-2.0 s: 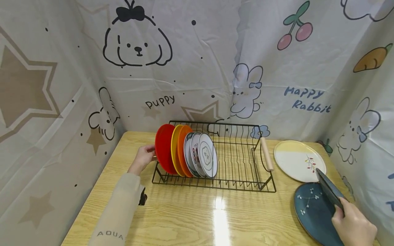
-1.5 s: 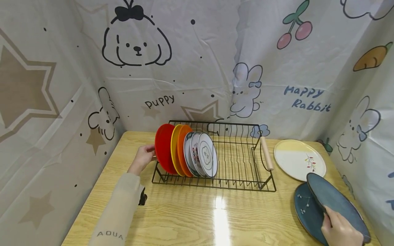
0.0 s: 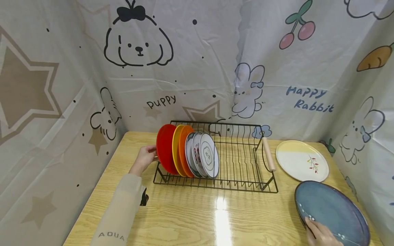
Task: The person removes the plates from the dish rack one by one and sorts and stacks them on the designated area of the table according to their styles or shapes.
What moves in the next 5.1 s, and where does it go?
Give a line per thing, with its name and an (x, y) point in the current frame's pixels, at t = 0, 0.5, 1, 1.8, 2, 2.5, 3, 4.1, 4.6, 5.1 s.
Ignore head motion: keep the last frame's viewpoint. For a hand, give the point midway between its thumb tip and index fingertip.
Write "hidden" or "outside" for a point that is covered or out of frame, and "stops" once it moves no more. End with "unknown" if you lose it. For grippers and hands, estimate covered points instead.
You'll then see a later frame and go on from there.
blue oval plate: (332, 214) (332, 214) (334, 215) (347, 213) stops
left hand: (156, 147) (156, 148) (156, 148) (156, 148) (156, 147) (156, 147) (157, 147) (152, 133) (158, 134) (160, 138)
right hand: (298, 219) (297, 216) (296, 217) (290, 198) (285, 179) (265, 148) (261, 148) stops

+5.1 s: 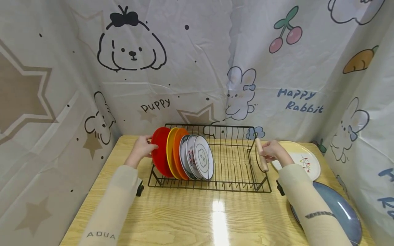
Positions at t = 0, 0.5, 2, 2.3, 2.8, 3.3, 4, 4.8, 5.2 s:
red plate: (160, 152) (160, 151) (156, 143) (151, 136) (133, 130) (125, 144) (130, 160) (133, 162) (134, 164)
left hand: (154, 140) (153, 141) (144, 130) (136, 124) (116, 128) (111, 148) (118, 165) (122, 170) (122, 174)

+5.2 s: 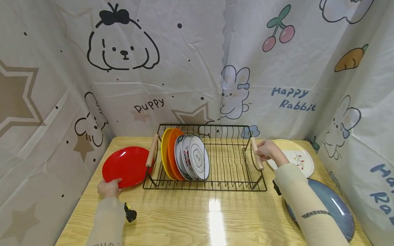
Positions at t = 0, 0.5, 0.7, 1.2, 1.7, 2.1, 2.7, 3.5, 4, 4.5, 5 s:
left hand: (115, 177) (117, 181) (117, 182) (117, 183) (111, 169) (125, 146) (150, 135) (161, 140) stops

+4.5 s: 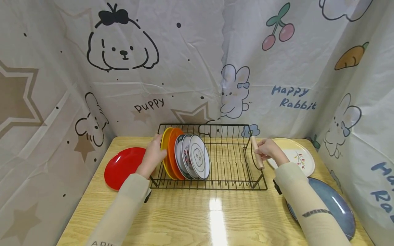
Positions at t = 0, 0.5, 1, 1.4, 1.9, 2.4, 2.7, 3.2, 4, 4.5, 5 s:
yellow plate: (166, 154) (166, 152) (167, 149) (164, 144) (156, 134) (139, 127) (127, 128) (119, 146) (123, 161) (125, 164) (125, 167)
left hand: (161, 140) (161, 140) (160, 138) (155, 132) (143, 125) (122, 122) (111, 130) (105, 151) (109, 166) (111, 172) (113, 179)

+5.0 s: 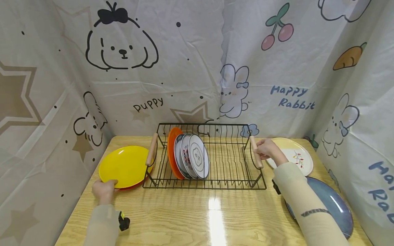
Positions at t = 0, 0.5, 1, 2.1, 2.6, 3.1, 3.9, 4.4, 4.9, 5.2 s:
left hand: (112, 179) (111, 182) (112, 182) (109, 174) (126, 142) (152, 134) (169, 141) stops

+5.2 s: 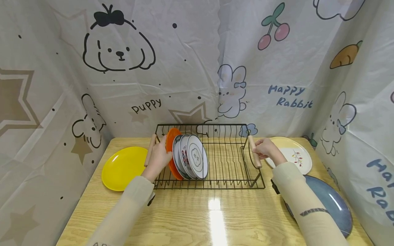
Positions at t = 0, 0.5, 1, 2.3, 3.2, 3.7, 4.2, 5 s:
orange plate: (171, 151) (171, 150) (171, 147) (127, 125) (120, 159) (121, 163) (123, 167) (125, 168)
left hand: (165, 142) (165, 140) (163, 137) (108, 125) (104, 161) (107, 168) (108, 178) (115, 182)

